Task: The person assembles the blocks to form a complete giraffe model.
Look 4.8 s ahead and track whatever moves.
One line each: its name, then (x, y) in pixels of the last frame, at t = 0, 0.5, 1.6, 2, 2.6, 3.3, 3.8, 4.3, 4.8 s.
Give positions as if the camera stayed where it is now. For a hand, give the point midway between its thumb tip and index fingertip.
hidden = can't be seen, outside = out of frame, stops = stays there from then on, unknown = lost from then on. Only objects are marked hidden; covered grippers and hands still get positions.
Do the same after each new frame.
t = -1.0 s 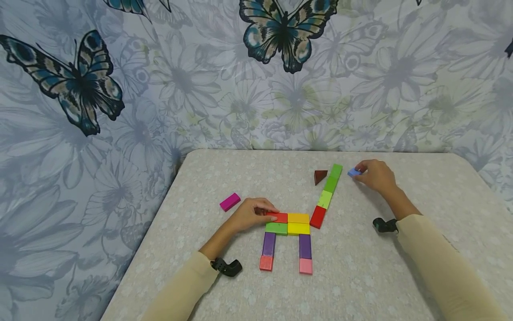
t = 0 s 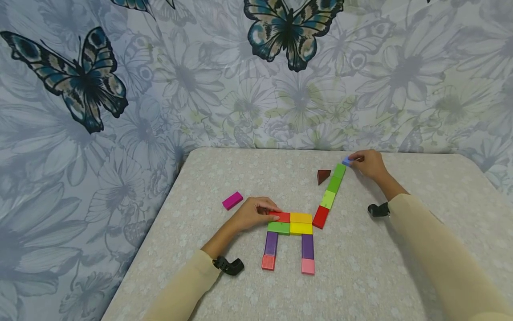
brown triangular block: (323, 176) (323, 176) (323, 176) (323, 176) (323, 176) (323, 176) (318, 175) (328, 167) (346, 165)
right hand: (343, 161) (341, 161) (342, 161) (339, 162) (323, 164) (311, 176) (311, 174) (321, 167) (339, 166)

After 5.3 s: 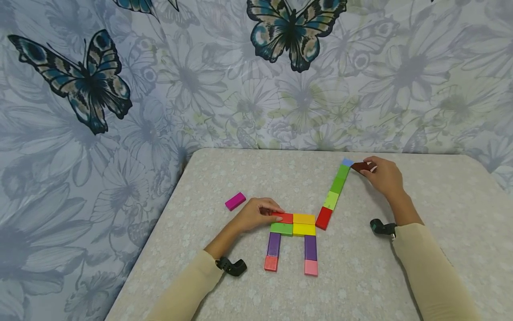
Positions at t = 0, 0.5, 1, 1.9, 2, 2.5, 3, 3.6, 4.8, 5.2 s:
right hand: (355, 166) (360, 168) (365, 167) (361, 167) (361, 167) (360, 166) (362, 165) (365, 156) (331, 188) (326, 208)

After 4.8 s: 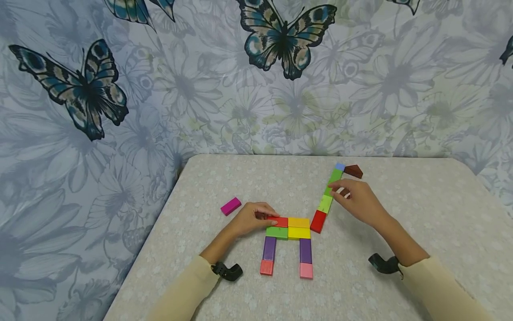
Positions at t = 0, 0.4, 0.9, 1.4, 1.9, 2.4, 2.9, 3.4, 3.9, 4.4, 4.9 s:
magenta rectangular block: (231, 206) (231, 206) (231, 206) (231, 206) (231, 206) (231, 206) (238, 209) (252, 219) (256, 222) stops
left hand: (270, 220) (271, 219) (271, 219) (272, 219) (265, 212) (227, 195) (233, 210) (246, 219) (250, 222) stops
right hand: (324, 191) (320, 210) (318, 216) stops

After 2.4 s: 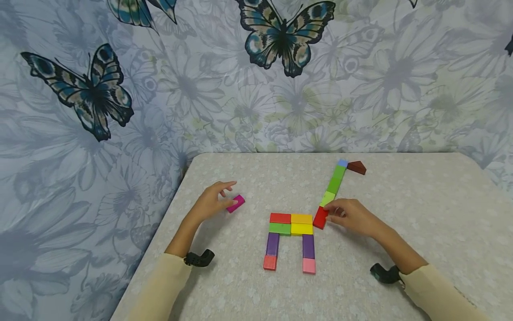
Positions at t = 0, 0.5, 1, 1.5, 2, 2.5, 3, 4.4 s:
magenta rectangular block: (236, 203) (241, 206) (255, 216) (258, 219) stops
left hand: (231, 193) (236, 207) (249, 216) (253, 219) (255, 222) (253, 222) (252, 217) (254, 222)

